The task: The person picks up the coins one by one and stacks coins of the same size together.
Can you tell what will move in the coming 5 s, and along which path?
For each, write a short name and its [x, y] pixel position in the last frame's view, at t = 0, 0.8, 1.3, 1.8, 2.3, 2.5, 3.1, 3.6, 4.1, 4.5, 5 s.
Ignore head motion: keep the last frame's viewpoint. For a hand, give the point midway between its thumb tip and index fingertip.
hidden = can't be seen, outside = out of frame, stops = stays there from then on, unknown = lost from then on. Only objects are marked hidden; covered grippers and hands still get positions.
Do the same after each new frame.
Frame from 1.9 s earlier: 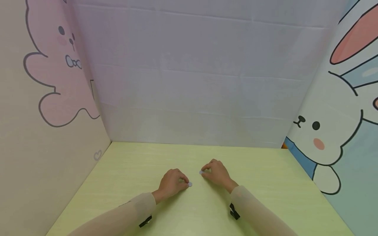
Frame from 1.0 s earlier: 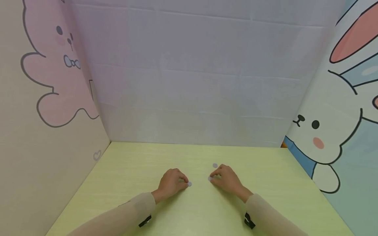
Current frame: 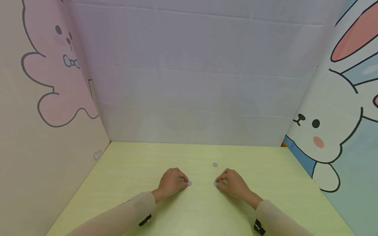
left hand: [187, 185] [188, 184] [188, 184] [195, 181] [208, 185] [211, 185] [213, 185] stops
right hand: [215, 184] [217, 184] [217, 184] [217, 184] [217, 185] [217, 184] [217, 184] [216, 185] [217, 186] [217, 183] [223, 175]

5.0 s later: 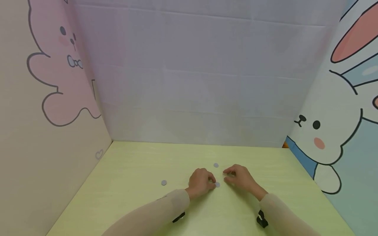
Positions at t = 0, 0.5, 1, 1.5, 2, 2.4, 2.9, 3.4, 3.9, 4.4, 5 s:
small silver coin: [216, 165] [216, 165] [216, 165] [216, 165] [215, 164] [216, 165] [220, 169] [223, 176] [222, 182] [219, 182] [216, 183]
right hand: [223, 176] [221, 168] [218, 166] [216, 166] [215, 164] [215, 165] [220, 170] [223, 176] [222, 181] [219, 183] [216, 183]

